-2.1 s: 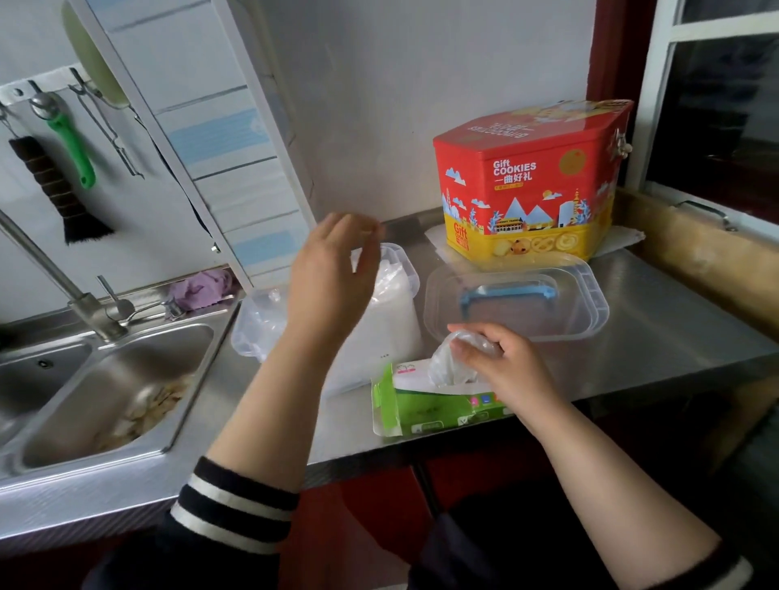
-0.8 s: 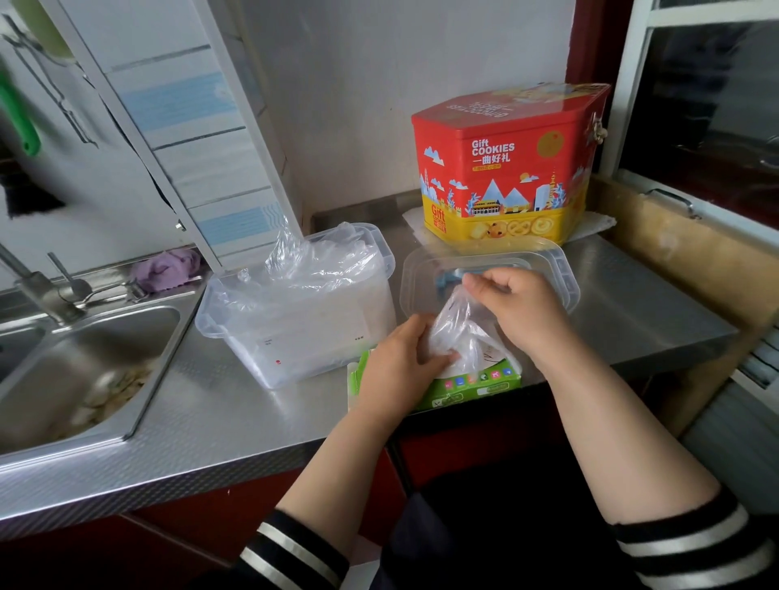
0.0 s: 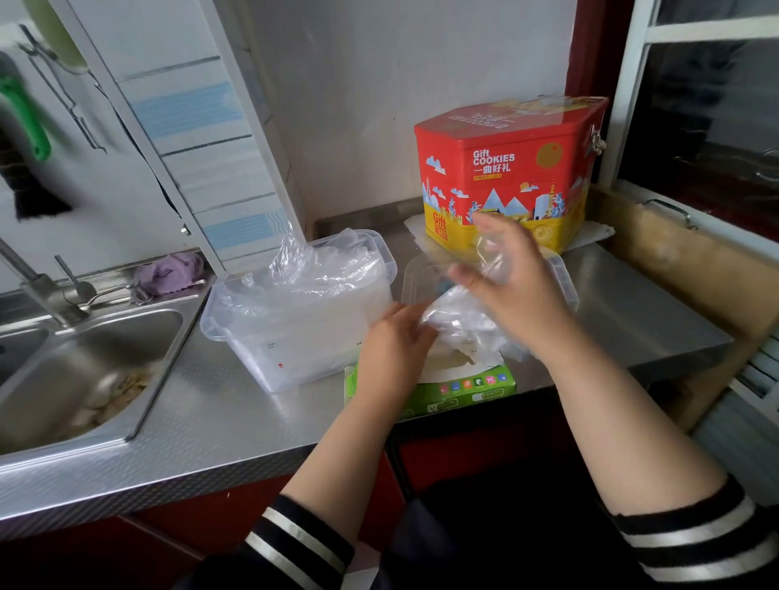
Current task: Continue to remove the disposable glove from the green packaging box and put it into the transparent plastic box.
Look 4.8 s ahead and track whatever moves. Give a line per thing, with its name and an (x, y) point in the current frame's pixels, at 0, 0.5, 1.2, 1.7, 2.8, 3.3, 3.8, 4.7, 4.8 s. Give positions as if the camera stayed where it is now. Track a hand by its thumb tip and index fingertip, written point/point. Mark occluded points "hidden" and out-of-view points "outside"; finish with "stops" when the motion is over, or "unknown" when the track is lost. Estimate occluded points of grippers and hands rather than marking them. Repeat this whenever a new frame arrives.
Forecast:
green glove packaging box: (438, 384) (415, 400) stops
bunch of clear disposable gloves: (470, 314) (456, 325) (452, 345) (442, 342) (451, 345) (467, 330) (478, 333) (436, 347) (439, 348)
clear disposable glove: hidden hidden hidden (402, 329) (407, 334) (407, 317) (392, 269) (320, 275) (320, 275)
left hand: (428, 328)/(434, 324) (428, 336)/(419, 315) (409, 347)/(402, 343) (390, 317)/(386, 320) (364, 268)/(382, 322) (389, 302)/(387, 311) (357, 229)/(365, 235) (267, 286)/(258, 276) (268, 277)/(266, 264)
right hand: (450, 261)/(473, 213) (491, 318)/(443, 287) (431, 353)/(434, 307) (402, 314)/(417, 322) (421, 330)/(417, 326) (406, 365)/(416, 347) (421, 353)/(424, 341) (417, 331)/(421, 330) (415, 339)/(423, 325)

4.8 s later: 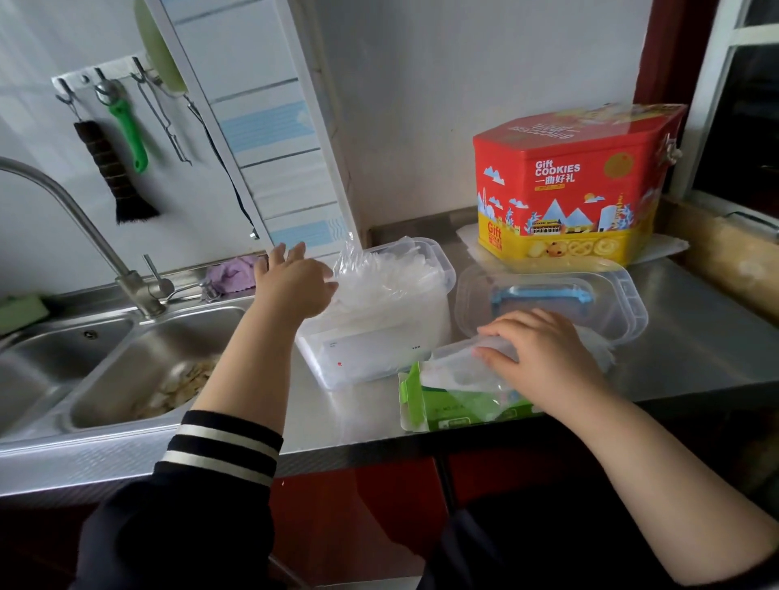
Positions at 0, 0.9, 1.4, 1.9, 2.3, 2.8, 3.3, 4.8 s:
bunch of clear disposable gloves: (499, 358) (514, 359) (514, 359) (562, 349) (574, 354) stops
clear disposable glove: hidden (488, 293) (378, 270) (382, 275) hidden hidden hidden hidden
clear disposable glove: hidden hidden hidden hidden (471, 330) (480, 321) (391, 266) hidden
left hand: (332, 281)/(330, 268) (478, 249)/(470, 268) (313, 255)/(315, 238) (343, 286)/(318, 273) (455, 280)/(455, 305) (486, 241)/(490, 298) (340, 230)/(355, 230) (478, 246)/(486, 305)
right hand: (473, 347)/(481, 334) (516, 282)/(514, 277) (465, 344)/(466, 326) (472, 343)/(474, 323) (490, 321)/(500, 339) (489, 303)/(487, 281) (476, 341)/(481, 314) (499, 307)/(490, 294)

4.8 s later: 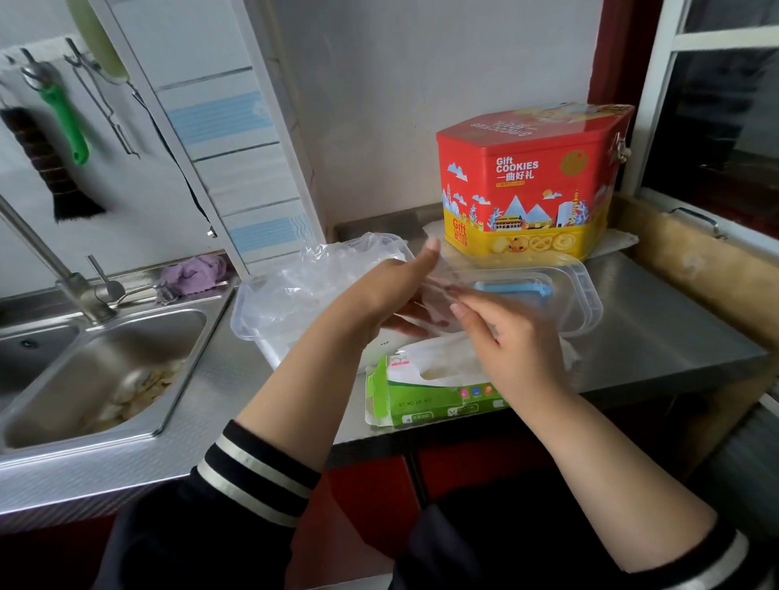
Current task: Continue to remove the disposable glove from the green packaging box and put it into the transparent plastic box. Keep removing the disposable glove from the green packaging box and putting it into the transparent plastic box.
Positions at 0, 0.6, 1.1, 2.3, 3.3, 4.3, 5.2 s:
bunch of clear disposable gloves: (536, 355) (525, 344) (526, 343) (540, 359) (527, 358) (513, 357) (513, 357)
clear disposable glove: (444, 304) (362, 268) (349, 273) hidden hidden hidden hidden
clear disposable glove: hidden hidden hidden (476, 305) (363, 268) hidden hidden
clear disposable glove: hidden hidden hidden hidden hidden (457, 294) (454, 272)
left hand: (439, 241)/(448, 301) (298, 245)/(311, 244) (283, 266)/(279, 240) (450, 280)/(455, 314) (310, 239)/(292, 220) (419, 247)/(429, 286) (430, 222)/(434, 240)
right hand: (460, 302)/(452, 290) (435, 343)/(442, 334) (448, 334)/(446, 341) (509, 241)/(496, 260) (454, 345)/(459, 326) (475, 288)/(469, 298) (469, 286)/(478, 253)

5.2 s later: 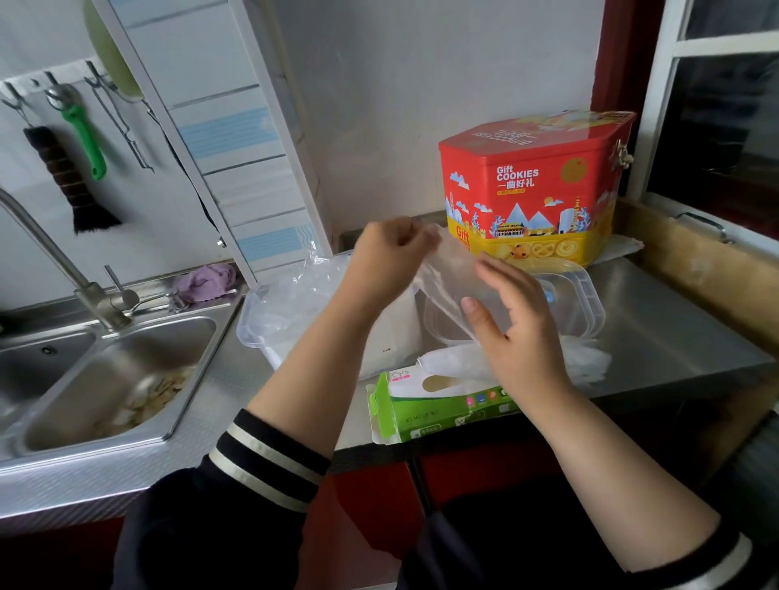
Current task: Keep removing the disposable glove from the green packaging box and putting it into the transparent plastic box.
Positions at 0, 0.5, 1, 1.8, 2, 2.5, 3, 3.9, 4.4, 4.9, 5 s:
clear disposable glove: (453, 280) (351, 278) (352, 275) hidden hidden hidden hidden hidden hidden hidden hidden
clear disposable glove: hidden hidden hidden (456, 305) (462, 297) (446, 293) (351, 274) (344, 280) hidden hidden hidden
clear disposable glove: hidden hidden hidden hidden hidden hidden hidden (448, 336) (471, 316) (476, 326) (477, 324)
left hand: (428, 231)/(433, 249) (275, 256)/(281, 245) (286, 265)/(275, 252) (418, 260)/(409, 298) (423, 233)/(412, 280) (422, 247)/(437, 259) (280, 256)/(296, 257) (428, 291)/(436, 295) (444, 310)/(455, 328) (481, 263)/(469, 310) (477, 270)/(481, 297)
right hand: (466, 295)/(476, 262) (456, 353)/(463, 334) (450, 357)/(459, 342) (485, 287)/(476, 277) (499, 278)/(493, 262) (463, 310)/(457, 289) (445, 356)/(451, 343) (463, 324)/(464, 333) (500, 289)/(491, 284) (485, 293)/(478, 274) (482, 299)/(476, 283)

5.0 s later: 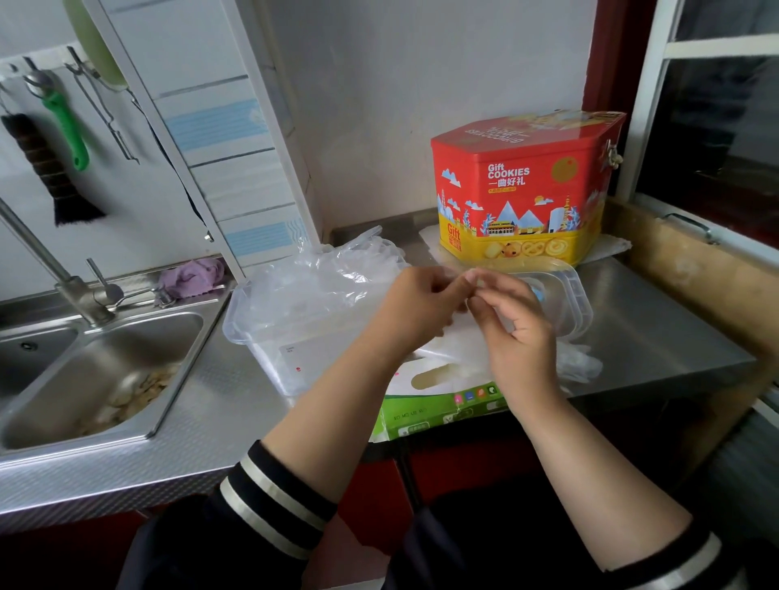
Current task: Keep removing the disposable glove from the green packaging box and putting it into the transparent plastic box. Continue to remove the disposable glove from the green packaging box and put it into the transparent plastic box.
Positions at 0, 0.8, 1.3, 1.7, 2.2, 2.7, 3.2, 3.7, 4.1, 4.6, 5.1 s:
clear disposable glove: (467, 322) (361, 233) (331, 276) (343, 274) hidden hidden hidden hidden hidden hidden hidden
clear disposable glove: hidden hidden hidden hidden (457, 302) (477, 316) (431, 265) (332, 273) (329, 274) hidden hidden
clear disposable glove: hidden hidden hidden hidden hidden hidden hidden hidden hidden (452, 319) (472, 311)
left hand: (468, 268)/(471, 294) (303, 184)/(322, 182) (258, 259)/(255, 253) (295, 230)/(285, 220) (409, 245)/(409, 268) (450, 230)/(467, 307) (386, 211)/(397, 216) (259, 256)/(267, 256) (261, 266)/(231, 243) (389, 237)/(396, 252) (431, 253)/(465, 314)
right hand: (472, 297)/(466, 281) (445, 348)/(454, 323) (443, 355)/(454, 341) (452, 354)/(457, 350) (493, 297)/(490, 303) (511, 290)/(501, 290) (470, 317)/(476, 284) (451, 343)/(460, 327) (445, 350)/(452, 342) (470, 306)/(470, 314) (510, 282)/(494, 288)

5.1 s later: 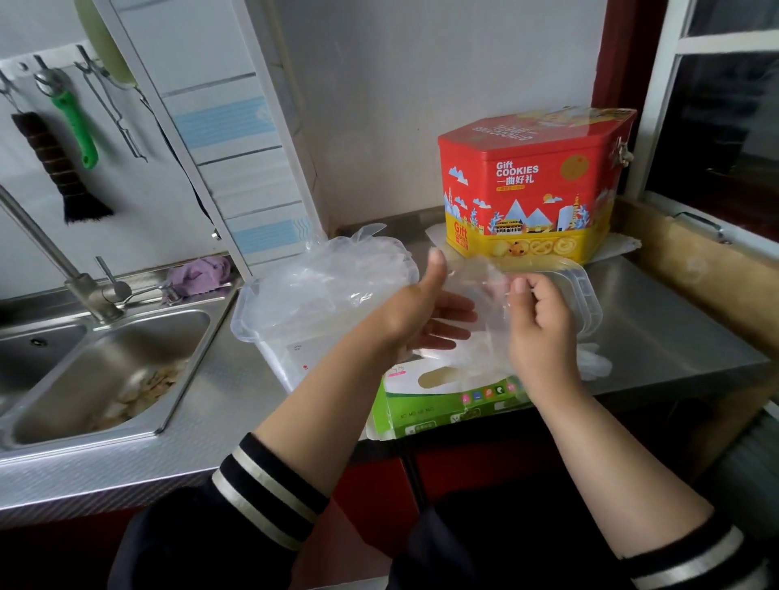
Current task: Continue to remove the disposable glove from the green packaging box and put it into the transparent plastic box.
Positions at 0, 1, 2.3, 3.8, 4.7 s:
clear disposable glove: (480, 310) (344, 270) (338, 275) hidden hidden
clear disposable glove: hidden hidden (472, 324) (430, 259) (339, 269)
left hand: (439, 252)/(472, 313) (281, 226)/(291, 227) (439, 282)/(451, 304) (376, 221)/(388, 175) (243, 266)/(244, 219)
right hand: (518, 281)/(502, 286) (462, 341)/(460, 323) (482, 293)/(478, 306) (447, 347)/(475, 293) (453, 330)/(462, 309)

